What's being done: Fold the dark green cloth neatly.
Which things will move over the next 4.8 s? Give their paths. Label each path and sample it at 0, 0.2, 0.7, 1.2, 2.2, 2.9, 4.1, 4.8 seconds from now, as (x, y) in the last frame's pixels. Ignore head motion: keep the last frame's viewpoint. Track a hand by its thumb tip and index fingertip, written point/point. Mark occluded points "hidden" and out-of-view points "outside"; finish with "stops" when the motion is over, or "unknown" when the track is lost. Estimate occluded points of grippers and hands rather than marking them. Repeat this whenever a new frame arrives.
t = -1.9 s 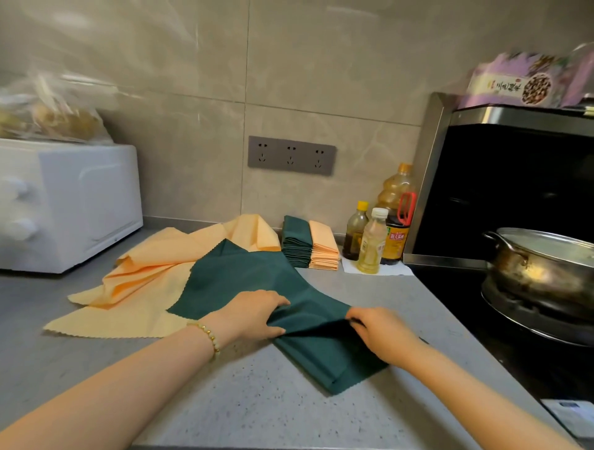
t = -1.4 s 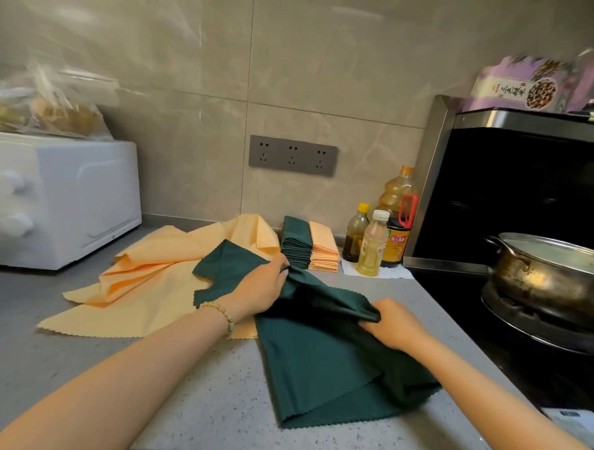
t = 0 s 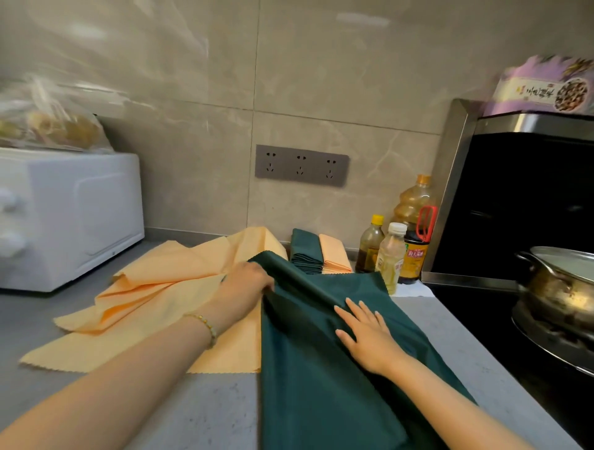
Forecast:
dark green cloth: (332, 357) (317, 360) (309, 374) (302, 392) (309, 397) (310, 372) stops
left hand: (265, 282)/(274, 284) (195, 275)/(209, 277) (235, 288)/(241, 289) outside/(310, 415) (191, 381)/(180, 368) (303, 375)/(292, 331) (263, 342)/(252, 347) (273, 340)/(276, 322)
right hand: (336, 326)/(335, 300) (311, 346)/(311, 318) (196, 428)/(194, 381) outside/(322, 445) (414, 420)/(407, 406) (343, 361)/(340, 334) (380, 362)/(391, 363) (375, 354)/(372, 340)

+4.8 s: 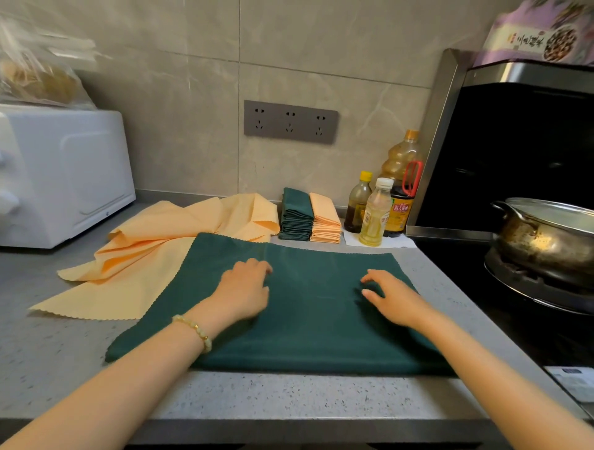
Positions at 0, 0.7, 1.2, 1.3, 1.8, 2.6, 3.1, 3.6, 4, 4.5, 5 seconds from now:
dark green cloth: (302, 306) (295, 301) (298, 303) (299, 302) (299, 307) (303, 310) (292, 306) (298, 328) (298, 330) stops
left hand: (269, 283)/(271, 268) (330, 337)/(313, 299) (321, 330)/(314, 300) (318, 329)/(311, 299) (280, 331)/(278, 298) (295, 256)/(288, 239) (292, 239)/(290, 236) (273, 358)/(276, 360) (277, 363)/(278, 366) (175, 300)/(210, 276) (289, 360)/(297, 346)
right hand: (360, 291)/(358, 281) (391, 330)/(398, 304) (351, 306)/(348, 288) (333, 310)/(331, 291) (325, 313)/(325, 292) (324, 314)/(323, 291) (326, 311)/(333, 281) (382, 365)/(371, 349) (386, 376)/(377, 360) (320, 370)/(312, 362) (318, 371)/(312, 368)

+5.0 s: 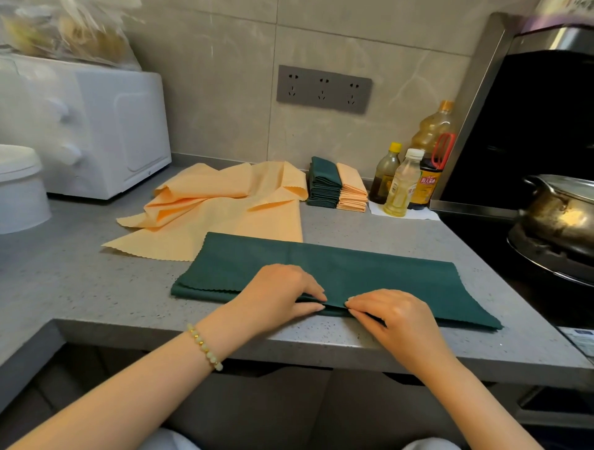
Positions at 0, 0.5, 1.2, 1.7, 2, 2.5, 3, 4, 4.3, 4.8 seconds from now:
dark green cloth: (332, 278) (338, 276) (334, 280) (329, 283) (336, 284) (335, 283) (326, 284) (351, 275) (376, 280) (395, 281)
left hand: (326, 300)/(332, 291) (342, 276)/(340, 274) (326, 263)/(325, 245) (326, 263)/(325, 244) (325, 264)/(325, 245) (325, 265)/(324, 246) (303, 262)/(308, 244) (278, 254)/(274, 234) (327, 280)/(335, 265) (354, 274)/(358, 264)
right hand: (353, 309)/(346, 309) (351, 312)/(339, 309) (347, 254)/(342, 235) (338, 267)/(343, 250) (387, 269)/(395, 254) (420, 271)/(430, 257) (342, 268)/(343, 250) (339, 299)/(318, 281) (412, 301)/(390, 286) (376, 316)/(353, 294)

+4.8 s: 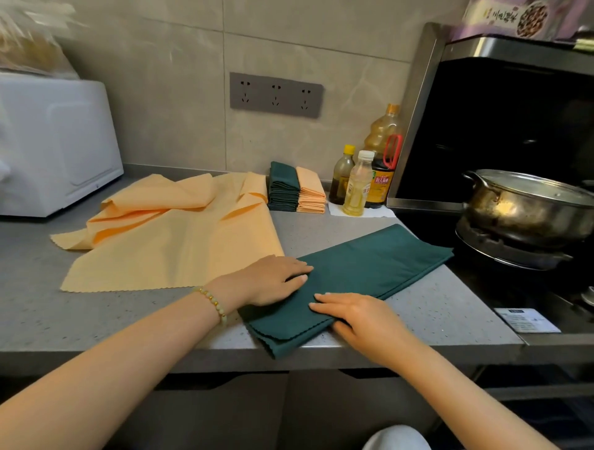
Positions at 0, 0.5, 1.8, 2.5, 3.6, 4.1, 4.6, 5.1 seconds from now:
dark green cloth: (345, 278) (357, 295) (336, 266) (336, 263) (331, 278) (337, 279) (337, 274) (336, 282)
left hand: (306, 276)/(312, 265) (309, 298)/(332, 297) (308, 274)/(296, 288) (354, 288)/(340, 258) (348, 329)/(325, 270) (323, 333)/(328, 282) (314, 309)/(331, 292) (303, 299)/(324, 273)
right hand: (327, 314)/(305, 294) (393, 344)/(371, 310) (374, 268)/(386, 281) (377, 264)/(384, 271) (360, 294)/(346, 275) (370, 338)/(358, 292) (365, 309)/(368, 302) (368, 321)/(347, 289)

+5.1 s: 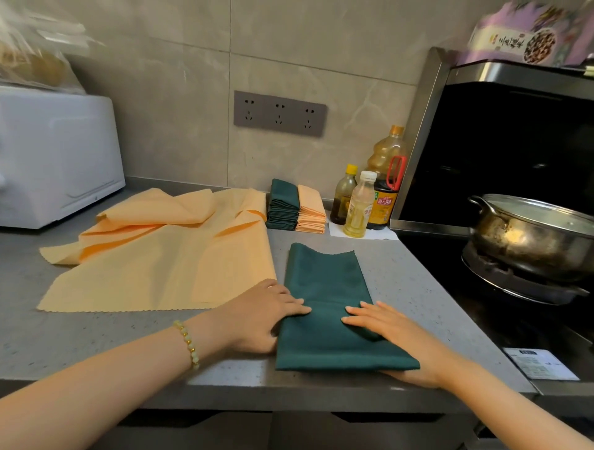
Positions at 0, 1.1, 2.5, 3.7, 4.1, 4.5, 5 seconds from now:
dark green cloth: (329, 311) (324, 282) (327, 292) (325, 317) (328, 330) (331, 324) (326, 302)
left hand: (293, 329)/(317, 300) (294, 270)/(282, 260) (309, 253)/(305, 257) (329, 324)/(314, 284) (324, 373)/(318, 304) (296, 354)/(293, 331) (291, 294)/(281, 271)
right hand: (362, 358)/(341, 320) (359, 264)/(366, 271) (340, 260)/(345, 263) (351, 310)/(341, 276) (357, 320)/(338, 305) (364, 373)/(349, 328) (368, 305)/(374, 312)

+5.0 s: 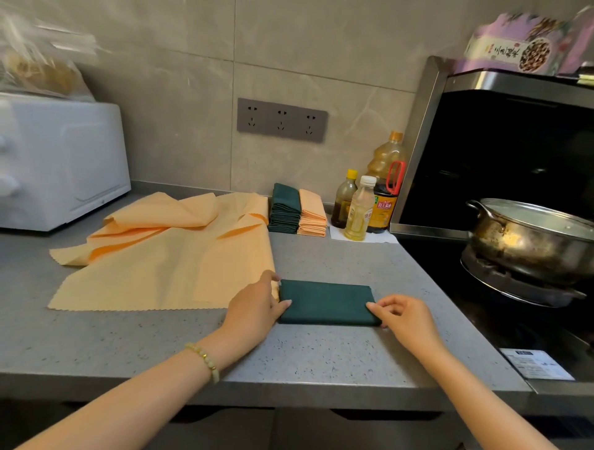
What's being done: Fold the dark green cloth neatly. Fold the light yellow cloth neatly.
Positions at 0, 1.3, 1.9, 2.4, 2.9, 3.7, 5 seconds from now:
dark green cloth: (327, 302) (331, 308) (330, 291) (301, 231) (290, 182) (283, 184) hidden
light yellow cloth: (190, 260) (190, 260) (190, 260) (190, 260) (190, 260) (190, 260) (202, 269)
left hand: (292, 295)/(283, 273) (325, 305)/(315, 275) (306, 285)/(320, 278) (283, 216)/(294, 208) (278, 179)/(276, 175) (235, 208)/(231, 189) (218, 222)/(226, 210)
right hand: (367, 305)/(373, 312) (342, 295)/(340, 277) (354, 304)/(355, 302) (304, 227)/(298, 227) (288, 181)/(299, 169) (260, 200)/(260, 184) (317, 189)/(299, 188)

